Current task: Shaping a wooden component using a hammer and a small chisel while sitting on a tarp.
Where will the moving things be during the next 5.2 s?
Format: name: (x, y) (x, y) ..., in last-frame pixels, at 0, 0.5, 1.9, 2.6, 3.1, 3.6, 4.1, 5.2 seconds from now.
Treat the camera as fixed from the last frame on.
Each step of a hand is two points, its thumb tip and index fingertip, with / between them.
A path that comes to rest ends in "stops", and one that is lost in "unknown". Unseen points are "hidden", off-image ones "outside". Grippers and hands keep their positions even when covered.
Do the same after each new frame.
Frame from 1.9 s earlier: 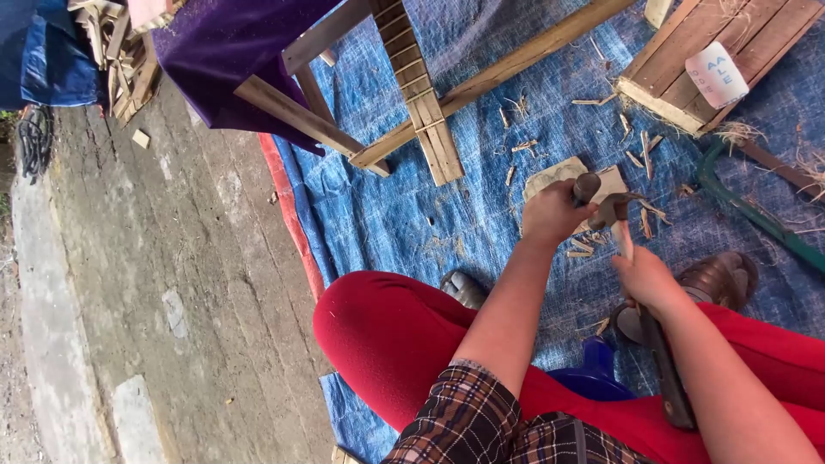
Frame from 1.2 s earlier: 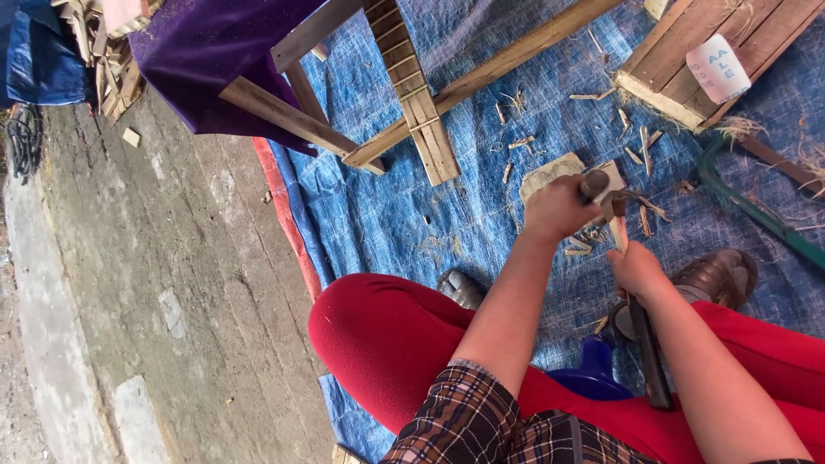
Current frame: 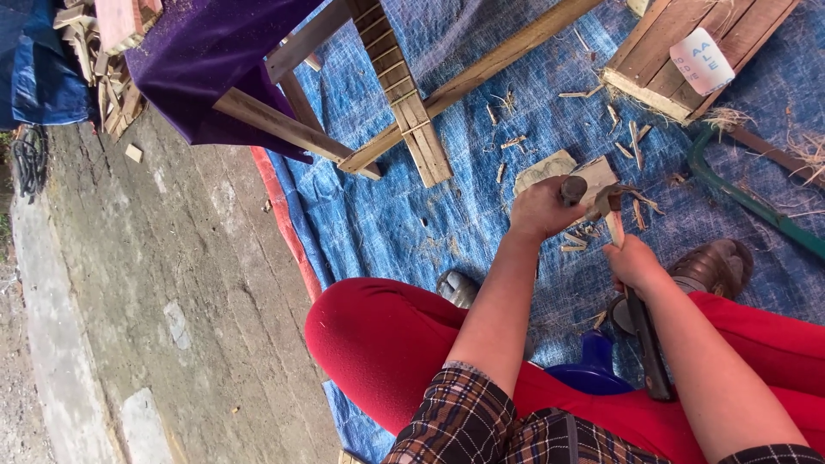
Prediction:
claw hammer with wooden handle and black grip: (619, 242) (621, 240) (653, 236) (660, 246) (642, 244) (631, 256) (646, 254) (695, 279)
small chisel with dark round handle: (569, 192) (573, 196) (574, 201) (577, 197) (580, 196) (577, 205) (513, 193) (560, 195)
left hand: (585, 208)/(573, 185) (585, 208)/(578, 188) (578, 219)/(578, 201) (578, 217)/(580, 194) (577, 217)/(581, 193) (579, 223)/(576, 208) (536, 207)/(529, 203) (567, 213)/(575, 192)
right hand: (608, 246)/(614, 255) (608, 244)/(612, 254) (637, 258)/(641, 219) (640, 258)/(638, 216) (629, 266)/(631, 215) (620, 278)/(636, 266) (632, 263)/(627, 270) (673, 278)/(666, 275)

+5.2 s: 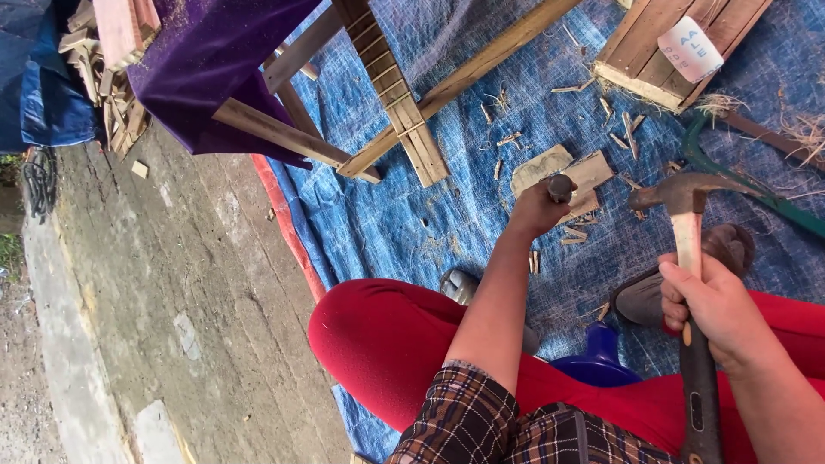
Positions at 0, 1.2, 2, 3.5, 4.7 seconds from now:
claw hammer with wooden handle and black grip: (690, 268) (680, 244) (624, 242) (644, 244) (640, 241)
small chisel with dark round handle: (557, 191) (576, 199) (574, 196) (579, 199) (567, 187)
left hand: (565, 208)/(571, 187) (571, 210)/(582, 195) (570, 211)/(582, 197) (580, 219)/(583, 200) (574, 211)/(570, 195)
right hand: (668, 268)/(661, 265) (670, 267)/(653, 249) (619, 266)/(635, 252) (633, 268)/(641, 254) (630, 259)/(633, 250)

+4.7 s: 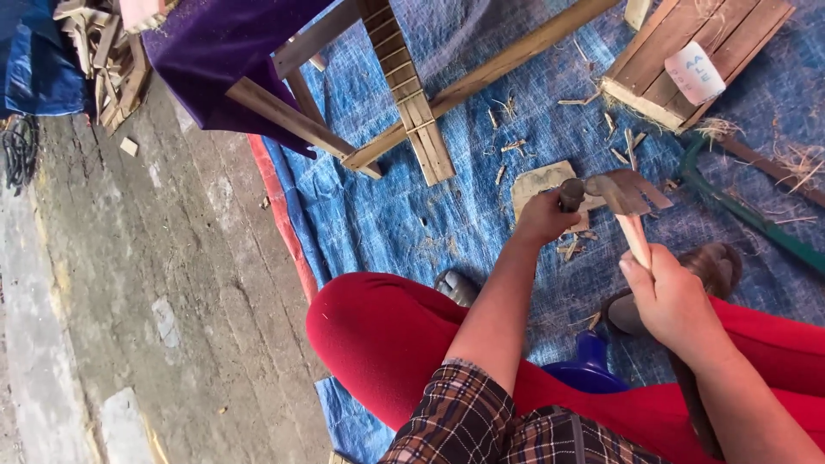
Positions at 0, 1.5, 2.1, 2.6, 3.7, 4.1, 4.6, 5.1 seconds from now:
claw hammer with wooden handle and black grip: (641, 251) (643, 258) (636, 270) (622, 266) (591, 257) (607, 247) (636, 236) (650, 247)
small chisel with dark round handle: (569, 196) (575, 209) (573, 212) (568, 213) (560, 202) (555, 196) (565, 199) (568, 199)
flat notched wooden piece: (554, 191) (554, 191) (554, 191) (554, 191) (543, 186) (536, 185) stops
left hand: (574, 220)/(570, 204) (573, 230)/(584, 208) (570, 235)/(581, 209) (564, 234)/(574, 214) (565, 220)/(565, 203) stops
right hand: (630, 268)/(633, 260) (630, 279)/(631, 267) (624, 293)/(631, 273) (611, 289)/(617, 265) (578, 252)/(576, 262) (595, 243)/(592, 250) (616, 255)/(634, 248) (626, 258)/(627, 245)

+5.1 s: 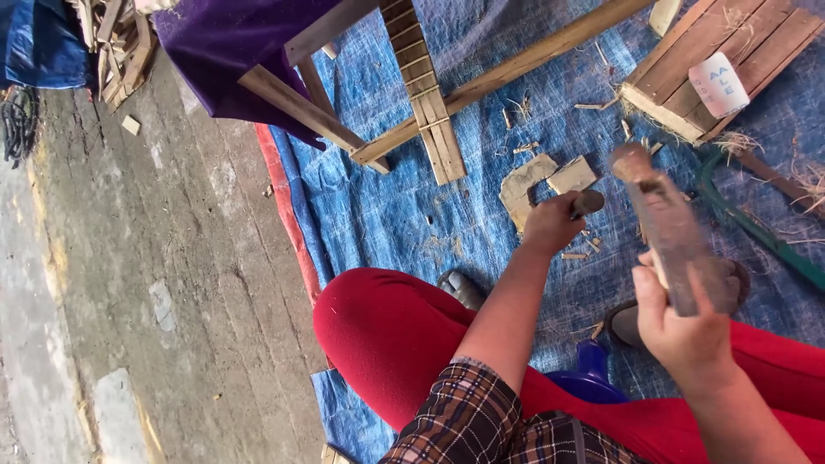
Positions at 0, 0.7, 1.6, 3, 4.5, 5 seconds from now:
claw hammer with wooden handle and black grip: (670, 260) (637, 248) (651, 257) (665, 240) (658, 241) (675, 270)
small chisel with dark round handle: (581, 205) (581, 207) (580, 206) (556, 193) (568, 200) (573, 208)
left hand: (576, 225)/(584, 199) (580, 223)/(584, 200) (575, 223)/(580, 204) (567, 216)/(557, 206) (572, 221)/(568, 194) (572, 222)/(576, 204)
right hand: (644, 271)/(647, 257) (627, 265)/(636, 256) (636, 269)/(650, 263) (658, 245)/(644, 258) (650, 245)/(637, 257) (660, 291)/(655, 267)

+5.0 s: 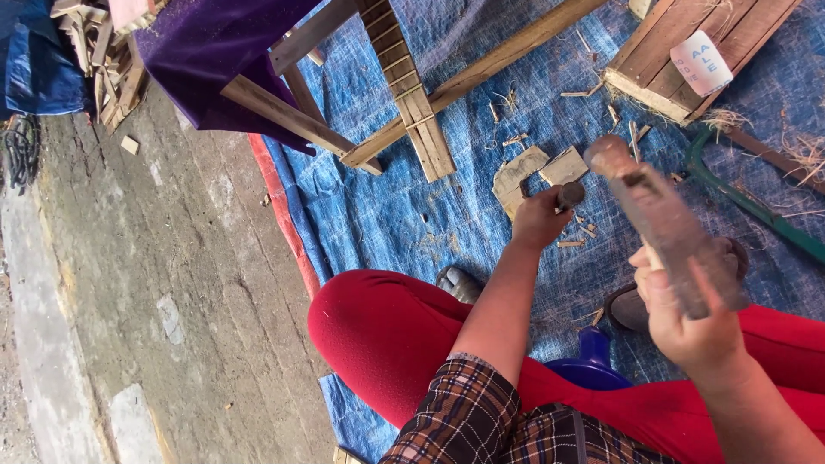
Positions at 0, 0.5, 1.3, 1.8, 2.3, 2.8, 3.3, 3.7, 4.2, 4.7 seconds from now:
claw hammer with wooden handle and black grip: (664, 255) (652, 254) (606, 229) (598, 237) (601, 238) (599, 235) (646, 194) (600, 224) (592, 226) (617, 236)
small chisel with dark round handle: (566, 198) (565, 199) (557, 199) (544, 188) (544, 179) (553, 188) (553, 191) (552, 199) (551, 197) (557, 193)
left hand: (565, 213)/(569, 195) (565, 214)/(568, 196) (564, 213)/(564, 194) (561, 205)/(548, 207) (562, 195)/(548, 196) (568, 205)/(550, 197) (566, 202)/(551, 189) (568, 205)/(552, 198) (564, 198)/(549, 189) (569, 204)/(556, 190)
right hand: (651, 277)/(645, 253) (640, 271)/(640, 234) (611, 239)/(608, 255) (598, 233)/(590, 251) (600, 232)/(594, 252) (597, 233)/(592, 251) (638, 207)/(622, 204) (599, 240)/(607, 249) (588, 237)/(601, 240) (607, 249)/(614, 203)

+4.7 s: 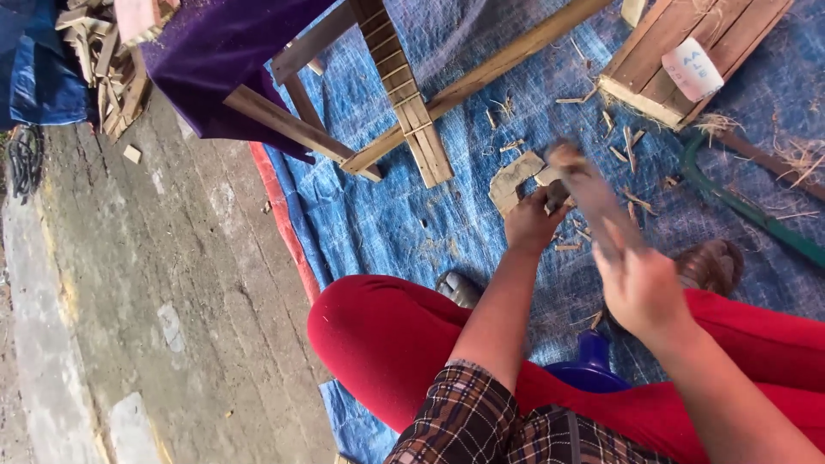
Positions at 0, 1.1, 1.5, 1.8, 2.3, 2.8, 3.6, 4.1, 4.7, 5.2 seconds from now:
claw hammer with wooden handle and black grip: (611, 238) (597, 246) (611, 234) (605, 243) (602, 246) (604, 243) (618, 224) (618, 227) (630, 239) (604, 236)
small chisel with dark round handle: (553, 197) (545, 204) (547, 195) (537, 188) (542, 191) (541, 192) (545, 195) stops
left hand: (565, 208)/(552, 194) (559, 213)/(547, 207) (555, 213)/(545, 209) (551, 208)/(536, 208) (553, 211)/(540, 209) (554, 213)/(540, 209) (556, 210)/(544, 200) stops
right hand: (601, 251)/(607, 206) (600, 265)/(595, 235) (611, 233)/(604, 244) (603, 234)/(590, 258) (596, 233)/(588, 258) (596, 230)/(590, 255) (609, 244)/(595, 239) (609, 253)/(598, 245) (612, 259)/(602, 243) (605, 254)/(591, 251)

